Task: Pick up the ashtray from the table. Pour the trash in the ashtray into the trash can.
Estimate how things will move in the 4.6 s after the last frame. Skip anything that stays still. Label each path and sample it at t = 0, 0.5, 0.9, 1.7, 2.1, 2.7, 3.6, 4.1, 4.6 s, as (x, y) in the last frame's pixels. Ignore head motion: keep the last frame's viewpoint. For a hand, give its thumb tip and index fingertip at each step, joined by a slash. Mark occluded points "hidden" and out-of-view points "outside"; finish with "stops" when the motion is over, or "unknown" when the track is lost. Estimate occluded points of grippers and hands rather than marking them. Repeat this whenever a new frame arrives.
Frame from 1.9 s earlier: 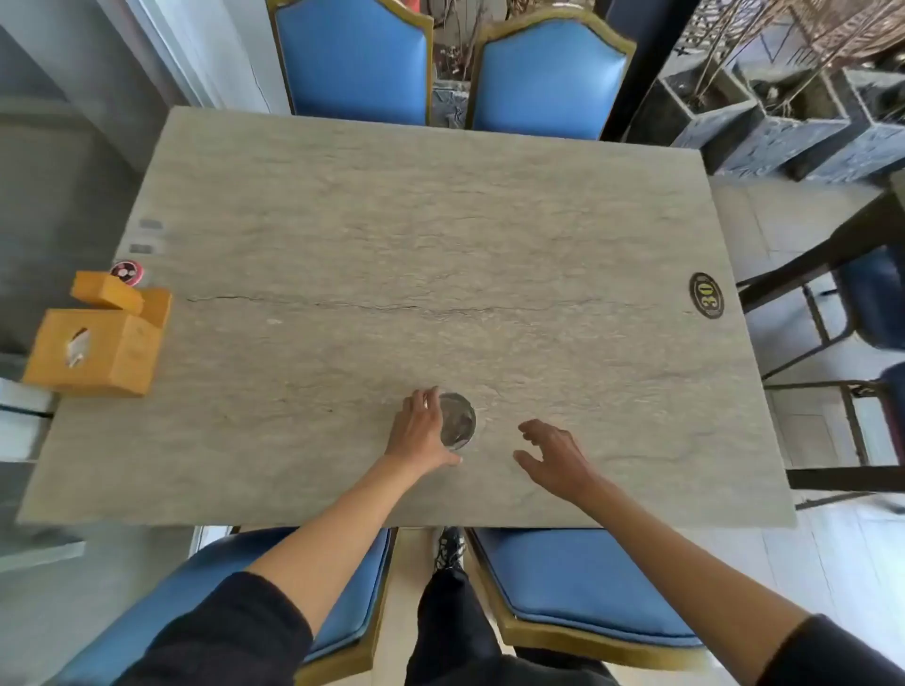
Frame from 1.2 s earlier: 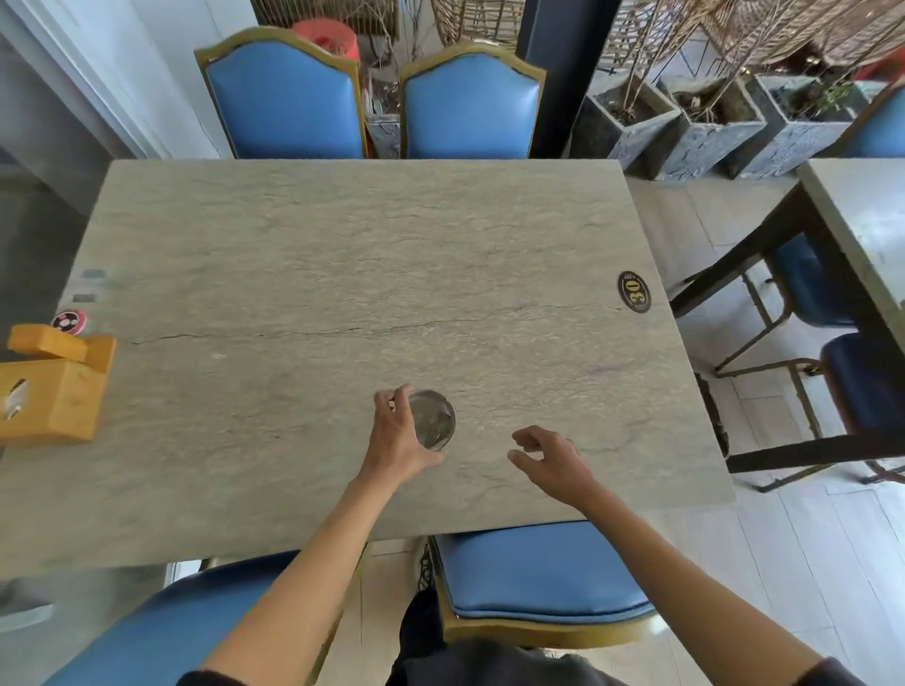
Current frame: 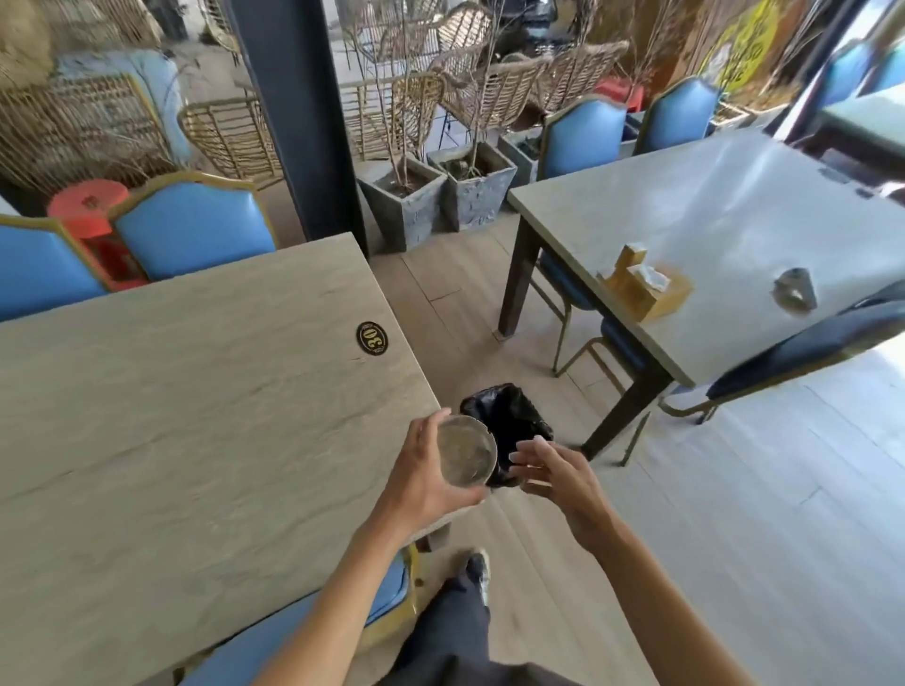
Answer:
round metal ashtray: (465, 451) (538, 356) (557, 324) (559, 348) (535, 406) (518, 428) (519, 431) (511, 440) (509, 453)
left hand: (490, 491)/(452, 410) (565, 378)/(522, 323) (586, 343)/(541, 293) (542, 381)/(524, 378) (519, 436)/(507, 435) (510, 459)/(500, 458) (508, 458)/(498, 457) (510, 459)/(500, 458) (514, 462)/(498, 463)
right hand: (536, 439)/(517, 451) (565, 343)/(531, 356) (569, 306)/(538, 326) (561, 328)/(539, 346) (533, 392)/(518, 405) (513, 411)/(508, 429) (505, 417)/(508, 419) (497, 427)/(505, 428) (505, 465)/(504, 446)

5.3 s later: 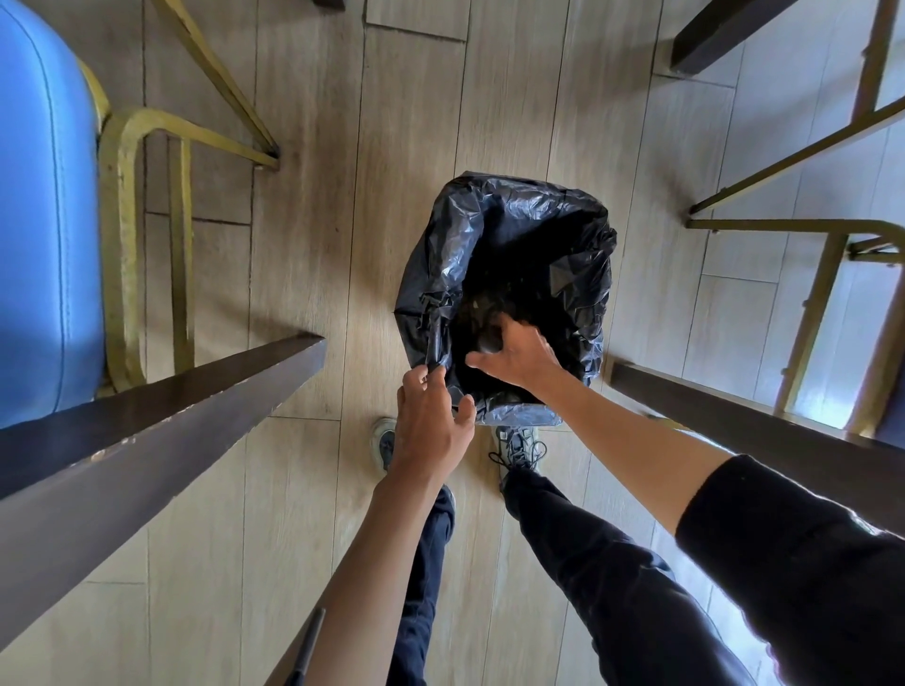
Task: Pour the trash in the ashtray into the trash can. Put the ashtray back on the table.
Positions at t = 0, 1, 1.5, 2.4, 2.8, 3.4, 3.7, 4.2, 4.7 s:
round metal ashtray: (491, 338) (509, 321) (522, 331) hidden hidden hidden hidden hidden hidden
left hand: (467, 393)/(439, 366) (467, 392)/(440, 366) (460, 406)/(458, 409) unknown
right hand: (464, 357)/(494, 335) (523, 292)/(495, 308) (545, 295)/(503, 315) unknown

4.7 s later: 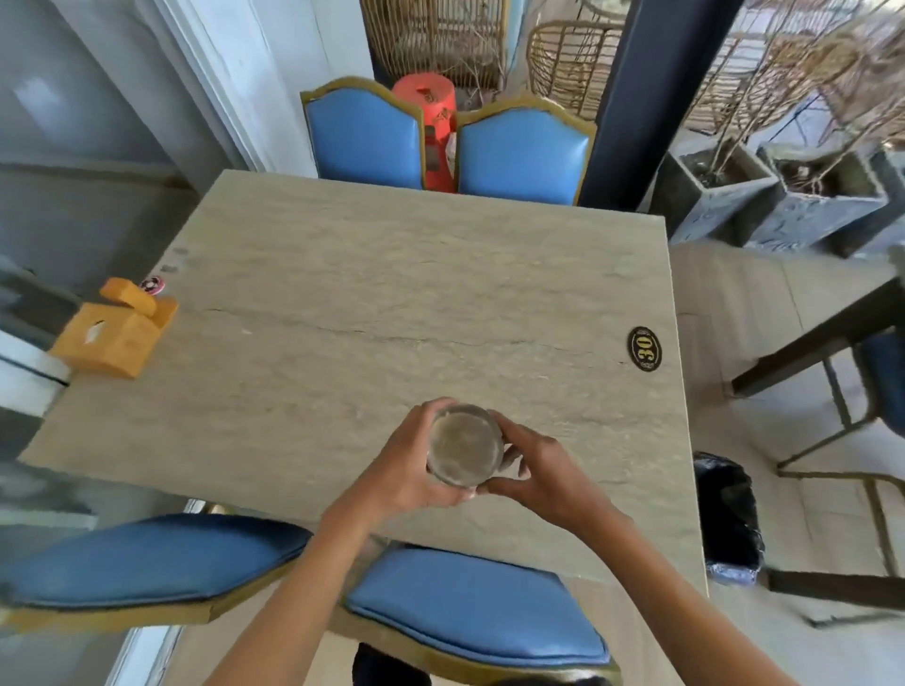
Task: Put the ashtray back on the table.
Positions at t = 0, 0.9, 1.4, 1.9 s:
round metal ashtray: (464, 446) (371, 369) (382, 328) (399, 297)
left hand: (480, 496)/(458, 400) (379, 395)/(366, 347) (386, 353)/(372, 313) (407, 321)/(388, 285)
right hand: (477, 489)/(478, 410) (381, 413)/(400, 382) (380, 366)/(411, 346) (394, 334)/(422, 320)

